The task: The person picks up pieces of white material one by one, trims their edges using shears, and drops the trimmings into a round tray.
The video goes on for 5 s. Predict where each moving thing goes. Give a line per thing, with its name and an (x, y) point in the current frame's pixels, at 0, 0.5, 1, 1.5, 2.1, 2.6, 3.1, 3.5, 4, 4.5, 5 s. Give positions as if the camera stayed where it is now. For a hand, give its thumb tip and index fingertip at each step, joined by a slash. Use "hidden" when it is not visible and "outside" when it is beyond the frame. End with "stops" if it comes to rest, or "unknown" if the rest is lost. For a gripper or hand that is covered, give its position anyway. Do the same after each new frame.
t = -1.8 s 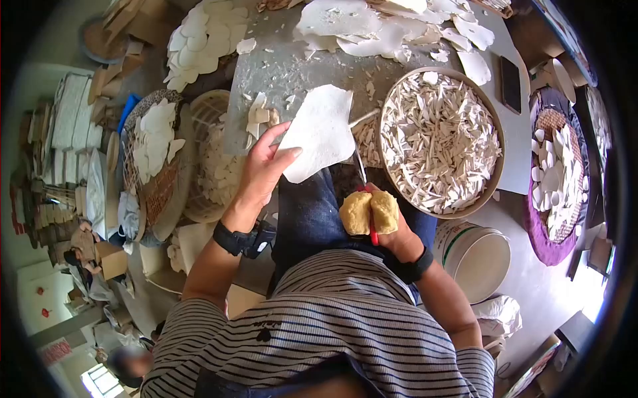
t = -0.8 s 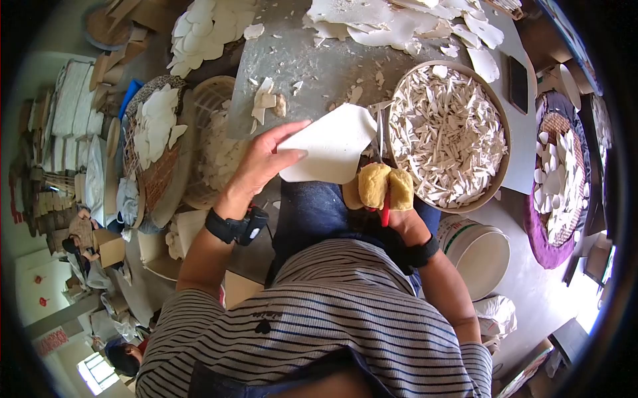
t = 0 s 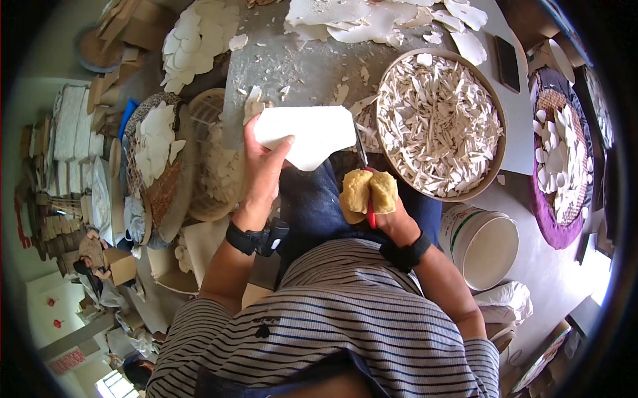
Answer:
red shears with yellow padded handles: (367, 171) (365, 176) (358, 254) (371, 253) (353, 240) (349, 216) (360, 202) (365, 176) (359, 189) (354, 201) (370, 174)
long white slice: (306, 133) (299, 129) (510, 128) hidden hidden hidden hidden hidden hidden hidden hidden
small white chip: hidden hidden hidden hidden hidden (293, 34) (310, 85) (345, 132) (292, 136) hidden hidden
left hand: (292, 139)/(267, 115) (283, 129)/(257, 101) (486, 112)/(505, 92) (418, 127)/(410, 125) (358, 122)/(351, 110) (298, 40)/(294, 42) (309, 84)/(305, 78) (342, 135)/(341, 127) (283, 136)/(288, 129) (281, 86)/(281, 85) (330, 110)/(332, 105)
right hand: (370, 182)/(358, 173) (362, 188)/(362, 183) (353, 270)/(360, 256) (365, 269)/(371, 255) (346, 253)/(354, 245) (345, 237)/(347, 227) (359, 217)/(355, 213) (351, 204)/(351, 186) (350, 216)/(350, 203) (350, 227)/(355, 213) (361, 191)/(362, 180)

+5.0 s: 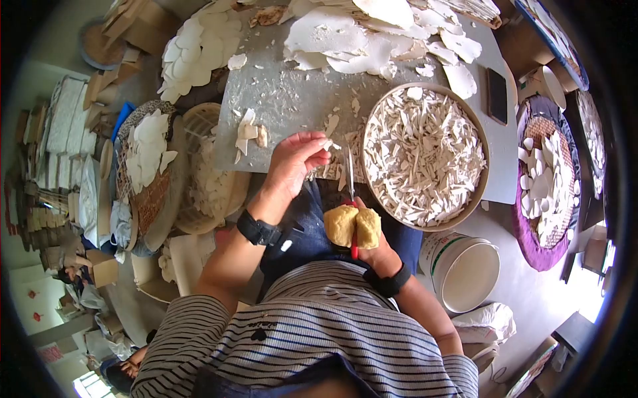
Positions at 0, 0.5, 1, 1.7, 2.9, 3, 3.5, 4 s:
red shears with yellow padded handles: (353, 204) (368, 207) (355, 225) (361, 218) (355, 221) (353, 221) (353, 217) (340, 190)
broad white slice: (325, 32) (325, 32) (325, 32) (325, 32) (315, 104) (314, 109) (296, 134) (300, 151)
small white sliver: (330, 144) (346, 157) hidden hidden hidden hidden hidden hidden
narrow white scrap: (331, 123) (331, 123) (332, 122) (327, 141) hidden hidden hidden hidden
left hand: (320, 143)/(322, 137) (340, 152)/(343, 151) (332, 123)/(330, 122) (329, 135)/(334, 134) (290, 117)/(305, 104) (286, 125)/(303, 112) (261, 148)/(258, 112) (270, 165)/(261, 142)
right hand: (344, 221)/(346, 209) (370, 205)/(360, 207) (345, 231)/(343, 226) (358, 220)/(351, 221) (349, 227)/(349, 228) (349, 227)/(348, 228) (352, 223)/(343, 220) (331, 213)/(324, 202)

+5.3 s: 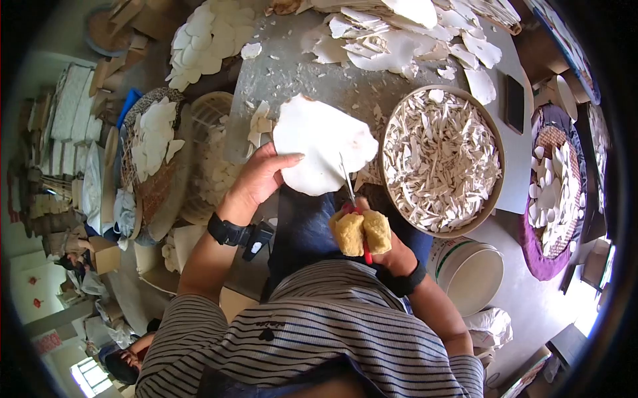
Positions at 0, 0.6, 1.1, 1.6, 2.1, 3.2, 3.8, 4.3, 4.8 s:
red shears with yellow padded handles: (356, 209) (356, 199) (362, 198) (363, 197) (351, 212) (359, 211) (365, 206) (368, 201) (363, 199)
broad white slice: (319, 144) (316, 142) (323, 138) (295, 107) (300, 150) (302, 182) (316, 183) (321, 181) (315, 156)
left hand: (298, 156)/(306, 138) (301, 143)/(306, 147) (308, 138)/(312, 141) (292, 138)/(291, 123) (299, 173)/(288, 147) (285, 193)/(284, 158) (295, 190)/(301, 158) (301, 183)/(310, 148) (326, 175)/(311, 154)
right hand: (346, 244)/(342, 216) (362, 207)/(346, 196) (370, 213)/(356, 195) (347, 234)/(348, 204) (336, 241)/(341, 225) (346, 238)/(347, 217) (352, 226)/(351, 215) (354, 228)/(354, 207) (351, 217)/(347, 199)

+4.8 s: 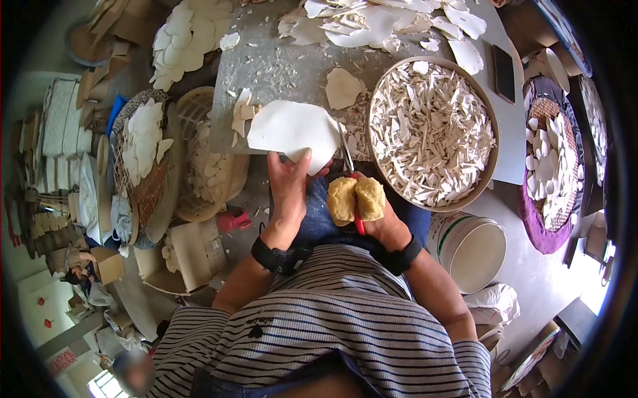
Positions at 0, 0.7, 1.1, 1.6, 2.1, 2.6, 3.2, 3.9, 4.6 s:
broad white slice: (296, 133) (300, 126) (309, 131) (309, 128) (315, 138) (316, 144) (318, 126) (287, 122) (294, 140)
left hand: (311, 154)/(295, 135) (311, 143)/(293, 125) (314, 147)/(300, 122) (309, 145)/(298, 118) (313, 155)/(304, 126) (308, 159)/(305, 124) (310, 161)/(302, 124) (271, 150)/(263, 126) (286, 155)/(278, 125)
right hand: (342, 196)/(337, 178) (347, 195)/(344, 184) (360, 187)/(346, 175) (343, 202)/(341, 190) (360, 188)/(347, 172) (369, 172)/(356, 170) (342, 211)/(342, 179) (349, 209)/(341, 191) (339, 217)/(332, 186)

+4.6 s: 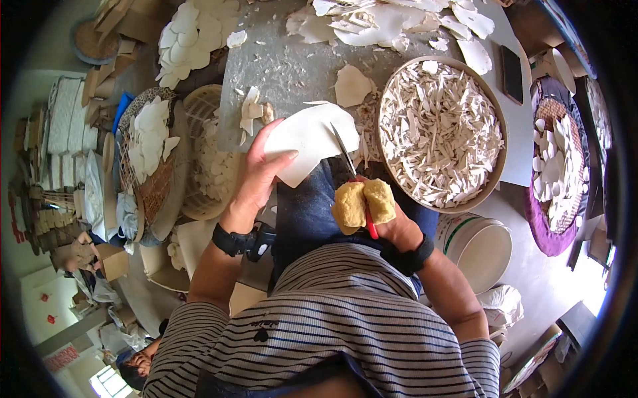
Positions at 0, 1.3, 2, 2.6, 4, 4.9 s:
red shears with yellow padded handles: (356, 179) (364, 180) (360, 194) (370, 201) (358, 225) (337, 246)
broad white slice: (304, 139) (299, 145) (291, 157) outside hidden hidden
rounded white offcut: (353, 86) (353, 86) (353, 86) (353, 86) (325, 121) hidden
left hand: (295, 155)/(287, 124) (280, 147)/(290, 139) (271, 160)/(262, 123) outside (328, 128)/(330, 114) (173, 235)/(175, 226)
right hand: (348, 218)/(341, 186) (362, 213)/(357, 181) (363, 225)/(350, 205) (371, 222)/(359, 209) (359, 227)/(349, 230) (341, 230)/(323, 233)

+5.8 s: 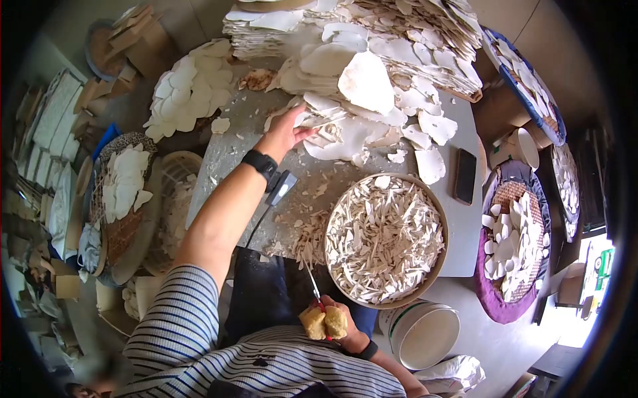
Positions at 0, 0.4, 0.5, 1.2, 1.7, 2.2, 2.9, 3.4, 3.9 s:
red shears with yellow padded handles: (320, 303) (317, 303) (315, 305) (310, 309) (302, 315) (303, 279) (297, 280) (298, 281) (301, 276)
small round white slice: hidden (327, 127) (329, 149) (326, 156) (273, 179) (259, 251) (266, 249) (267, 249) (271, 254)
bunch of white slices: (327, 124) (300, 145) (294, 166) (287, 175) stops
left hand: (305, 107)/(307, 112) (286, 147)/(283, 135) (273, 161)/(267, 145) (329, 167)/(315, 142) (279, 183)/(286, 175) (258, 256)/(244, 231) (267, 253)/(258, 229) (266, 252)/(265, 226) (267, 258)/(265, 228)
right hand: (318, 313)/(317, 312) (315, 315)/(314, 311) (314, 313)/(313, 312) (303, 318)/(305, 310) (297, 319)/(300, 311) (291, 299)/(293, 279) (281, 299)/(281, 289) (285, 296)/(283, 282) (285, 296)/(283, 283)

